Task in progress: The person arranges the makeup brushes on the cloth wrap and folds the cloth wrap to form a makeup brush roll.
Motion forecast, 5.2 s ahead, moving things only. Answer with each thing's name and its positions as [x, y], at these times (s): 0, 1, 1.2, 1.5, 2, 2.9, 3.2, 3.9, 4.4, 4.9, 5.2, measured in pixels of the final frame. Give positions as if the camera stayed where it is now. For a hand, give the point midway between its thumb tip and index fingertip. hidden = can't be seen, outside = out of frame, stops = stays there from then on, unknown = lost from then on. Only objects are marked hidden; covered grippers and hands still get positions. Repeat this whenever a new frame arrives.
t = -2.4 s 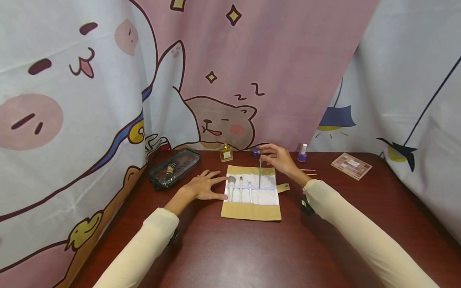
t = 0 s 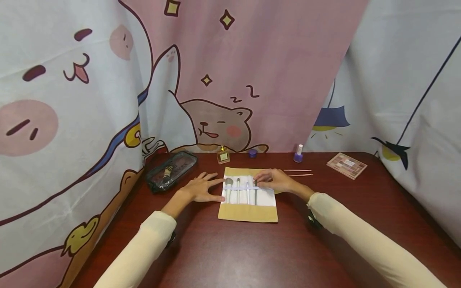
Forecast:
thin pink makeup brush: [300, 175] [300, 175] [300, 175] [300, 175] [300, 175] [300, 177] [301, 178] [296, 176] [287, 165] [280, 163] [276, 168]
right hand: [261, 183] [277, 176] [285, 173] [298, 170] [313, 171] [314, 177] [315, 177] [310, 174] [299, 159] [291, 154] [284, 155]

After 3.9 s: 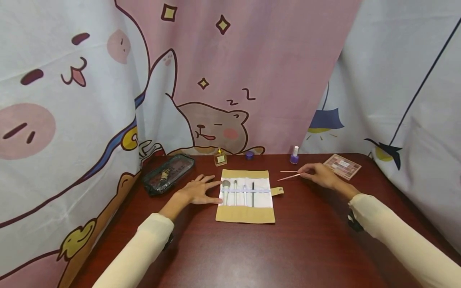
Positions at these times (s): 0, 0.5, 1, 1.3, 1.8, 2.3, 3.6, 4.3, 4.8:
thin pink makeup brush: [291, 176] [282, 166] [276, 164] [272, 168] [263, 174] [260, 179] [261, 196] stops
right hand: [306, 175] [295, 161] [287, 156] [280, 156] [267, 163] [263, 166] [264, 186] [264, 192] [268, 186]

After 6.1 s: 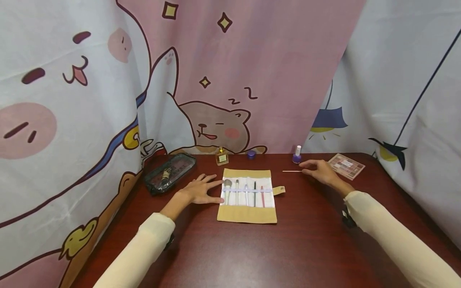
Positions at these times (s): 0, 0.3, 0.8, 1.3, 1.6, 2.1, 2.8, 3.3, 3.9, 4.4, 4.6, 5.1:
thin pink makeup brush: [295, 171] [295, 171] [296, 171] [298, 173] [297, 173] [296, 171] [283, 171] [275, 173] [271, 176] [268, 179] [268, 183] [267, 192]
right hand: [307, 169] [310, 170] [311, 172] [313, 172] [312, 172] [310, 166] [292, 160] [282, 163] [276, 165] [273, 169] [273, 172] [271, 182]

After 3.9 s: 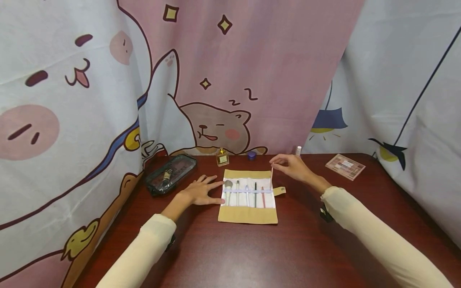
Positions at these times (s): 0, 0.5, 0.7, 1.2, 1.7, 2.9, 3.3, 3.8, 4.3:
yellow cloth brush wrap: [248, 196] [248, 196] [248, 196] [248, 196] [248, 196] [248, 196] [250, 196] [254, 196] [259, 197]
thin pink makeup brush: [272, 176] [269, 180] [268, 183] [268, 192] [269, 197] [272, 194] stops
right hand: [277, 165] [274, 169] [273, 172] [272, 182] [272, 191] [273, 193] [271, 201] [280, 202] [289, 188]

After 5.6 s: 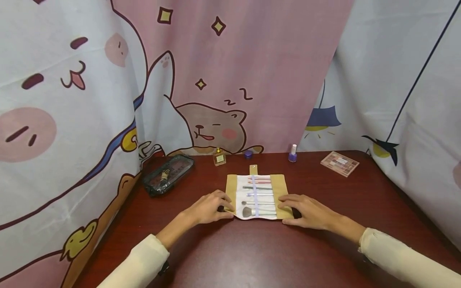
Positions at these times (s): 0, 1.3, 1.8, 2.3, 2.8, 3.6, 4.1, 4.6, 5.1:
left hand: [238, 214] [240, 203] [241, 204] [242, 190] [242, 189] [255, 183] [258, 183] [260, 187] [261, 192]
right hand: [286, 215] [283, 202] [282, 205] [281, 191] [274, 189] [262, 192] stops

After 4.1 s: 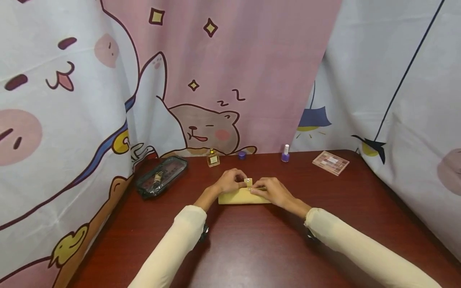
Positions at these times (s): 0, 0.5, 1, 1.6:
left hand: [251, 183] [254, 187] [254, 192] unknown

